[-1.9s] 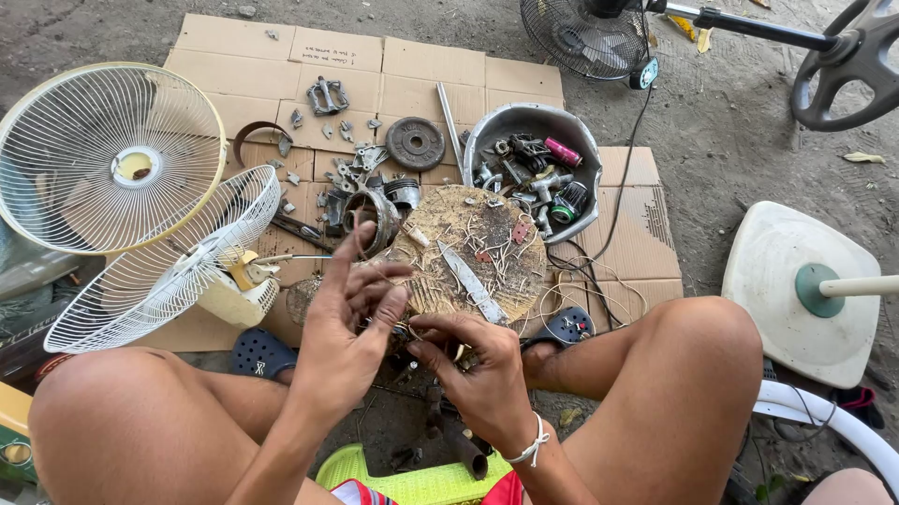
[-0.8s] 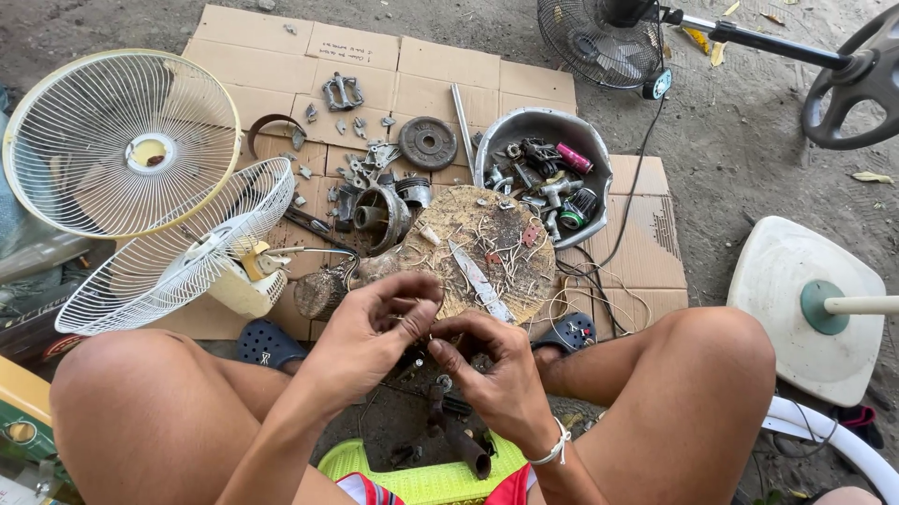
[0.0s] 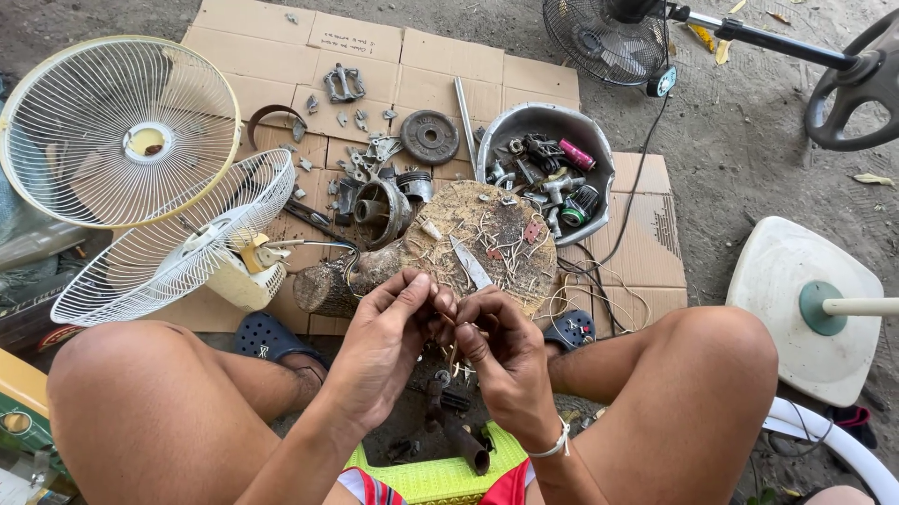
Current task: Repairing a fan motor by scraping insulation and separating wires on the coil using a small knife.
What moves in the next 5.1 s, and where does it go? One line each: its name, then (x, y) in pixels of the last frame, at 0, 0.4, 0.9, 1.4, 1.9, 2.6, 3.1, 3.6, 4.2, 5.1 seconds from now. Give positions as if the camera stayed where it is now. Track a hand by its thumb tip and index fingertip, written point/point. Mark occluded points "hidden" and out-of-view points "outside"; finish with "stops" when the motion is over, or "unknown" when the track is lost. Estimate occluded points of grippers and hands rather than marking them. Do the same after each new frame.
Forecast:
thin cream insulated wire: (449, 325) (433, 314) (390, 294) (454, 325) (460, 319) (466, 342) (450, 355) (475, 342) (483, 333) (467, 316)
left hand: (421, 278)/(433, 289) (416, 281)/(420, 287) (306, 232)/(321, 236) (415, 264)/(430, 269) (443, 295)/(453, 294) (468, 332)/(457, 323) (463, 326)/(447, 320) (480, 337)/(479, 319) (485, 336)/(496, 313) (460, 316)/(466, 346)
right hand: (453, 332)/(456, 325) (441, 340)/(431, 335) (452, 378)/(444, 376) (509, 314)/(517, 283) (466, 337)/(477, 313) (478, 355)/(462, 352) (446, 353)/(484, 342) (474, 341)/(465, 362) (476, 340)/(462, 324) (461, 335)/(465, 359)

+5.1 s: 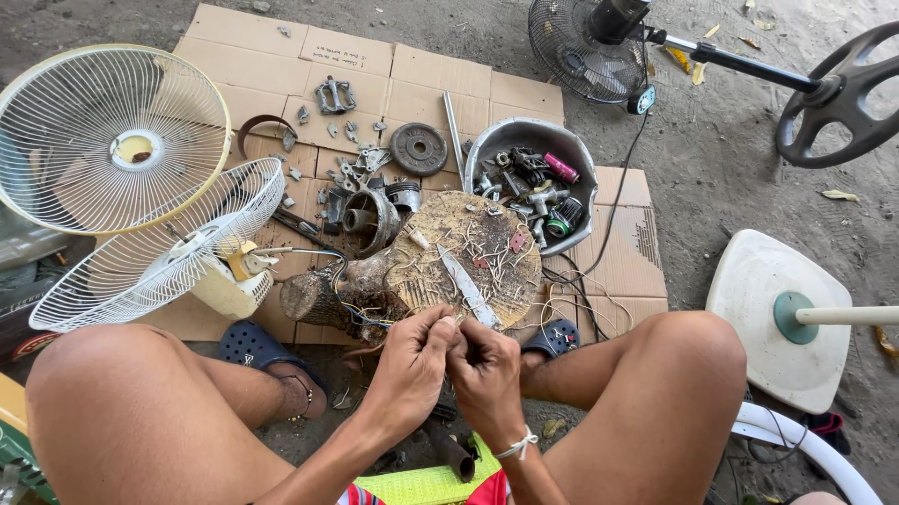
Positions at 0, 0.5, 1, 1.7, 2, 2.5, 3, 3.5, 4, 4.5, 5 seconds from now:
thin cream insulated wire: (459, 320) (462, 325) (462, 319) (452, 361) (440, 330) (454, 363) (464, 371) (459, 355) (454, 359) (448, 361) (436, 348)
left hand: (453, 319)/(459, 348) (464, 331)/(456, 359) (465, 329)/(471, 342) (400, 271)/(398, 300) (405, 269)/(414, 285) (461, 320)/(467, 288) (450, 309)/(454, 307) (456, 316)/(456, 311) (453, 311)/(454, 310) (451, 299)/(459, 309) (436, 282)/(436, 289)
right hand: (453, 338)/(457, 362) (448, 335)/(452, 343) (455, 317)/(454, 321) (480, 305)/(510, 269) (432, 332)/(438, 303) (451, 329)/(454, 330) (469, 344)/(458, 329) (454, 340)/(464, 317) (454, 335)/(464, 306) (461, 333)/(460, 320) (458, 339)/(442, 323)

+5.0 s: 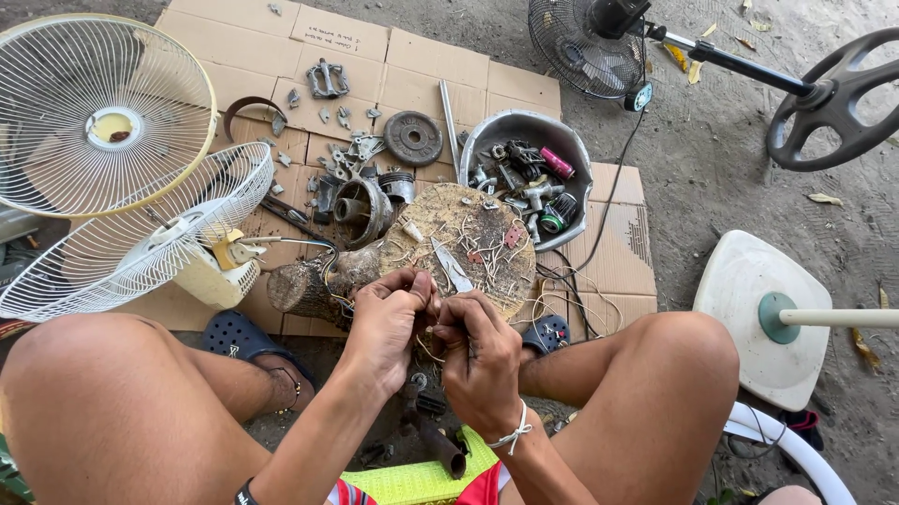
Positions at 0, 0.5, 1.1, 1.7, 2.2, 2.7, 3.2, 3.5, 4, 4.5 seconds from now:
thin cream insulated wire: (428, 344) (433, 345) (444, 314) (448, 301) (452, 302) (442, 351) (418, 355) (422, 330) (434, 359) (441, 366)
left hand: (429, 277)/(430, 284) (438, 271)/(439, 278) (455, 296)/(462, 303) (439, 295)/(442, 322) (442, 303)/(450, 328) (364, 270)/(360, 301) (384, 269)/(386, 272) (400, 277)/(402, 282) (439, 303)/(453, 302) (432, 299)/(449, 289)
right hand: (452, 336)/(436, 319) (460, 341)/(448, 325) (443, 330)/(424, 347) (439, 309)/(461, 333) (461, 295)/(468, 315) (500, 290)/(516, 275) (422, 341)/(415, 314) (420, 346)/(412, 333) (437, 329)/(439, 319) (458, 312)/(454, 303)

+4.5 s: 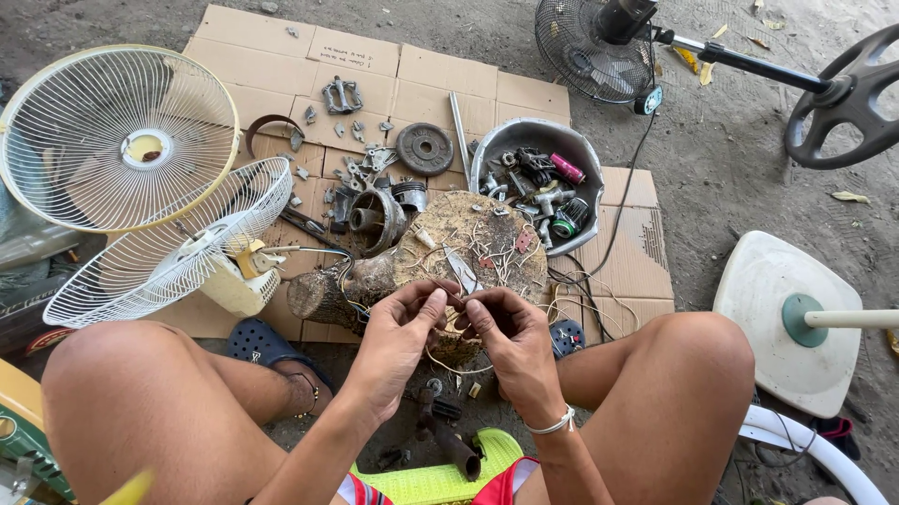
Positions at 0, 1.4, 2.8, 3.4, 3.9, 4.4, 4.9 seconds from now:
thin cream insulated wire: (452, 365) (458, 309) (443, 332) (448, 367) (488, 343) (468, 358) (473, 366)
left hand: (442, 300)/(458, 289) (455, 312)/(459, 332) (383, 277)/(391, 299) (392, 281)/(410, 276) (402, 299)/(436, 340) (438, 329)/(440, 329) (395, 277)/(415, 281)
right hand: (468, 312)/(464, 303) (462, 307)/(471, 330) (496, 291)/(495, 285) (437, 306)/(426, 319) (506, 289)/(490, 293) (458, 310)/(462, 323) (462, 310)/(459, 321)

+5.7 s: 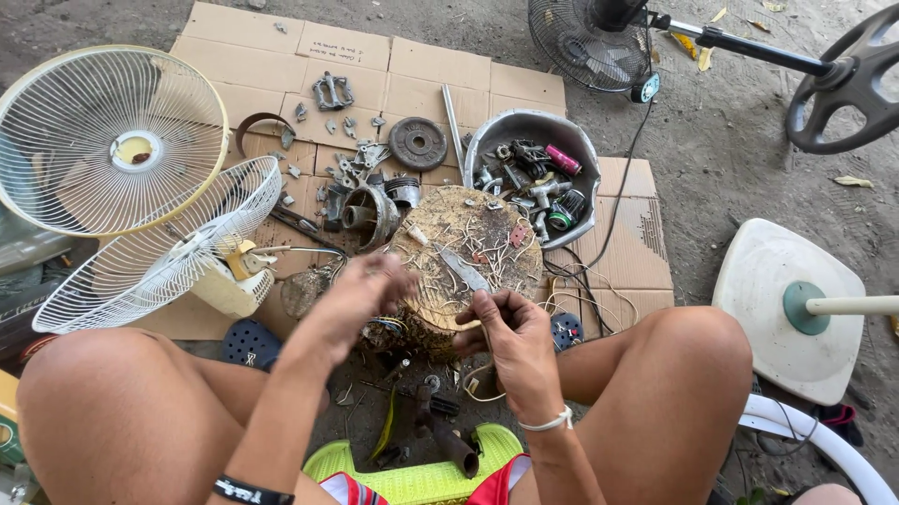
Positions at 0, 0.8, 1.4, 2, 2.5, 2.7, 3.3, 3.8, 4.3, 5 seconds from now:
thin cream insulated wire: (475, 376) (454, 305) (447, 306) (453, 302) (456, 305) (458, 309) (465, 316) (471, 315) (491, 317) (494, 363)
left hand: (398, 258)/(392, 255) (440, 283)/(462, 297) (425, 280)/(451, 299) (438, 297)/(458, 320) (453, 314)/(458, 344) (462, 319)/(459, 338) (473, 334)/(462, 351) (480, 350)/(468, 363) (480, 379)/(475, 399) (352, 311)/(384, 327)
right hand: (480, 298)/(475, 310) (449, 299)/(450, 328) (453, 296)/(443, 321) (460, 286)/(448, 314) (461, 291)/(449, 313) (463, 294)/(455, 309) (474, 291)/(461, 307) (487, 285)/(476, 298) (519, 274)/(510, 279) (526, 217)/(517, 222)

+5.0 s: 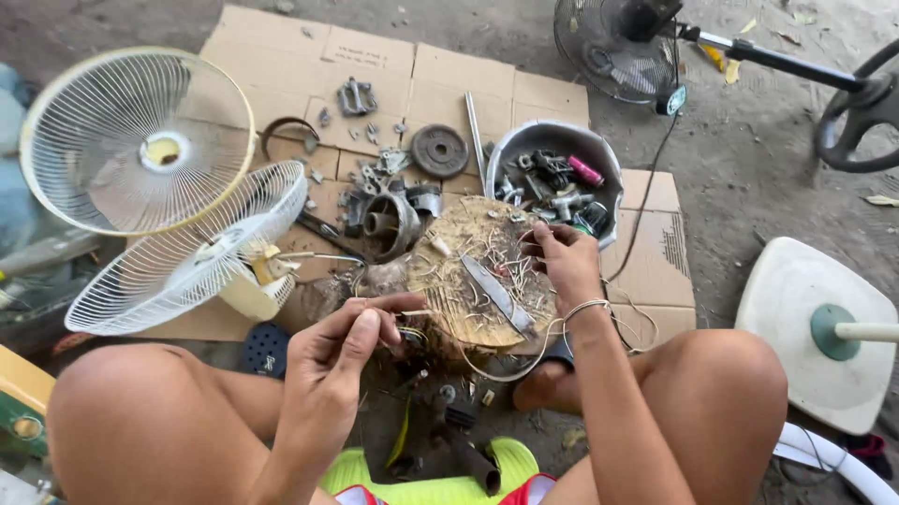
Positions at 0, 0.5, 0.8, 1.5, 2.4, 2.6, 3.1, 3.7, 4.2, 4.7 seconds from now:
thin cream insulated wire: (508, 373) (476, 283) (439, 278) (508, 319) (572, 301) (566, 326) (548, 346) (547, 352) stops
left hand: (371, 320)/(402, 336) (418, 255)/(443, 231) (390, 250)/(378, 281) (479, 284)/(472, 278) (266, 206)/(289, 205) (342, 232)/(329, 223) (458, 293)/(461, 289) (477, 323)/(465, 310) (471, 315)/(461, 322) (445, 296)/(461, 309)
right hand: (541, 226)/(531, 231) (486, 314)/(499, 245) (443, 306)/(435, 299) (495, 288)/(484, 291) (581, 246)/(583, 251) (561, 264)/(562, 270) (534, 276)/(530, 277) (524, 282)/(520, 280) stops

